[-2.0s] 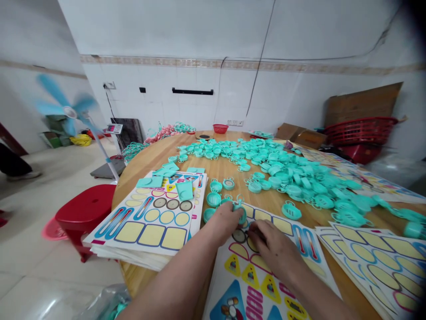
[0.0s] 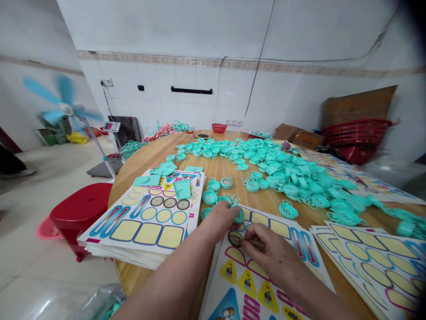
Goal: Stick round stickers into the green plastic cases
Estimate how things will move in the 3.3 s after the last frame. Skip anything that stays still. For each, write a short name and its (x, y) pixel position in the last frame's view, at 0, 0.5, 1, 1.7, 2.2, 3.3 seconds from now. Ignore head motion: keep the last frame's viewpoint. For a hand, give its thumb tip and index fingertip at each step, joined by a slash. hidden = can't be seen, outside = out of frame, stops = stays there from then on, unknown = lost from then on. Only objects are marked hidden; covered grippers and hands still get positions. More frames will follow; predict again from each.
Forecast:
green round plastic case: (238, 214) (249, 216) (261, 221) (266, 226) (266, 227) hidden
round clock-face sticker: (236, 236) (265, 225) (269, 227) (268, 228) (267, 228) hidden
left hand: (241, 208)/(234, 210) (250, 197)/(253, 208) (253, 201)/(270, 212) (257, 205)/(274, 216) (258, 204)/(274, 216) unknown
right hand: (246, 240)/(246, 242) (272, 223)/(274, 230) (277, 225)/(282, 232) (276, 226)/(281, 232) (274, 226)/(279, 232) (285, 213)/(280, 215)

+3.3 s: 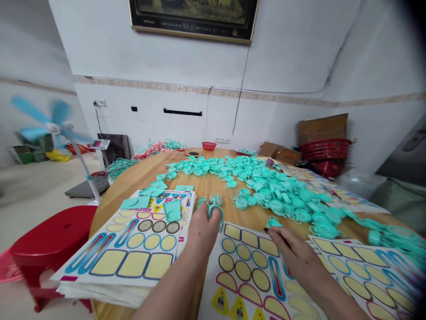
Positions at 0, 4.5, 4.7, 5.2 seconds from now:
green round plastic case: (274, 224) (242, 232) (243, 233) (250, 251)

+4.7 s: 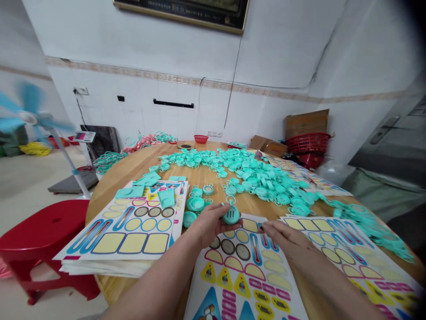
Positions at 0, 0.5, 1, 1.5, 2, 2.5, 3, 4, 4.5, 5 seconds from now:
green round plastic case: (231, 214) (237, 228) (236, 226) (233, 221) (235, 214) (242, 223) (244, 226) (244, 229) (228, 209) (217, 206)
round clock-face sticker: (243, 252) (243, 252) (243, 252) (253, 231) (241, 218) (247, 223) (245, 224) (245, 227) (229, 208) hidden
left hand: (230, 203)/(234, 209) (243, 221)/(241, 221) (240, 220)/(237, 222) (236, 210)/(235, 214) (221, 198)/(237, 206) (229, 201)/(247, 212) (232, 203)/(250, 213) (252, 220)/(252, 221) (233, 201)/(233, 202) (194, 188)/(186, 179)
right hand: (264, 225)/(259, 233) (256, 241)/(257, 248) (252, 245)/(256, 252) (258, 223)/(264, 234) (246, 213)/(252, 221) (250, 218)/(257, 226) (250, 219)/(255, 226) (251, 223)/(256, 225) (256, 211)/(261, 222) (237, 195)/(243, 203)

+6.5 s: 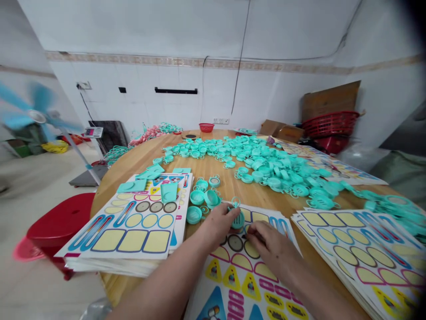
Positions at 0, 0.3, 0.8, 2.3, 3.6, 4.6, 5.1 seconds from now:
green round plastic case: (236, 219) (235, 217) (235, 218) (233, 215) (243, 212) stops
round clock-face sticker: (235, 243) (235, 243) (235, 243) (235, 243) (263, 228) (260, 220) (263, 223)
left hand: (241, 208)/(240, 213) (238, 206)/(238, 212) (237, 205)/(237, 212) (235, 203)/(235, 211) (263, 222)/(250, 204) (258, 216)/(245, 199) (262, 221)/(249, 203)
right hand: (251, 233)/(250, 238) (250, 236)/(251, 242) (249, 239)/(250, 247) (244, 237)/(247, 244) (269, 224)/(278, 231) (268, 220)/(267, 226) (265, 221)/(272, 230)

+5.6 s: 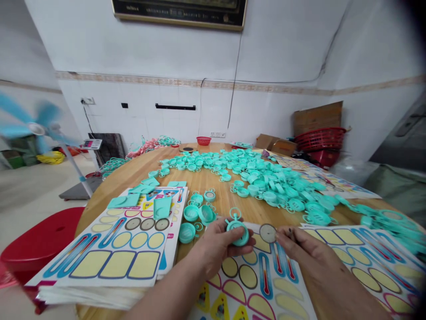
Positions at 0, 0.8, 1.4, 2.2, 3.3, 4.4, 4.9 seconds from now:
green round plastic case: (238, 233) (250, 246) (250, 247) (250, 247) hidden (187, 228) (187, 228)
green round plastic case: hidden hidden hidden hidden hidden (231, 193) (223, 219)
round clock-face sticker: (268, 233) (251, 246) (250, 247) (252, 247) hidden (187, 226) (187, 226)
left hand: (246, 226)/(245, 222) (237, 218)/(262, 232) (240, 220)/(259, 233) (246, 223)/(259, 235) unknown
right hand: (282, 229)/(275, 240) (259, 242)/(262, 254) (257, 244)/(262, 256) (258, 244)/(264, 256) (268, 230)/(266, 235) (233, 193)/(239, 200) (243, 231)/(239, 239)

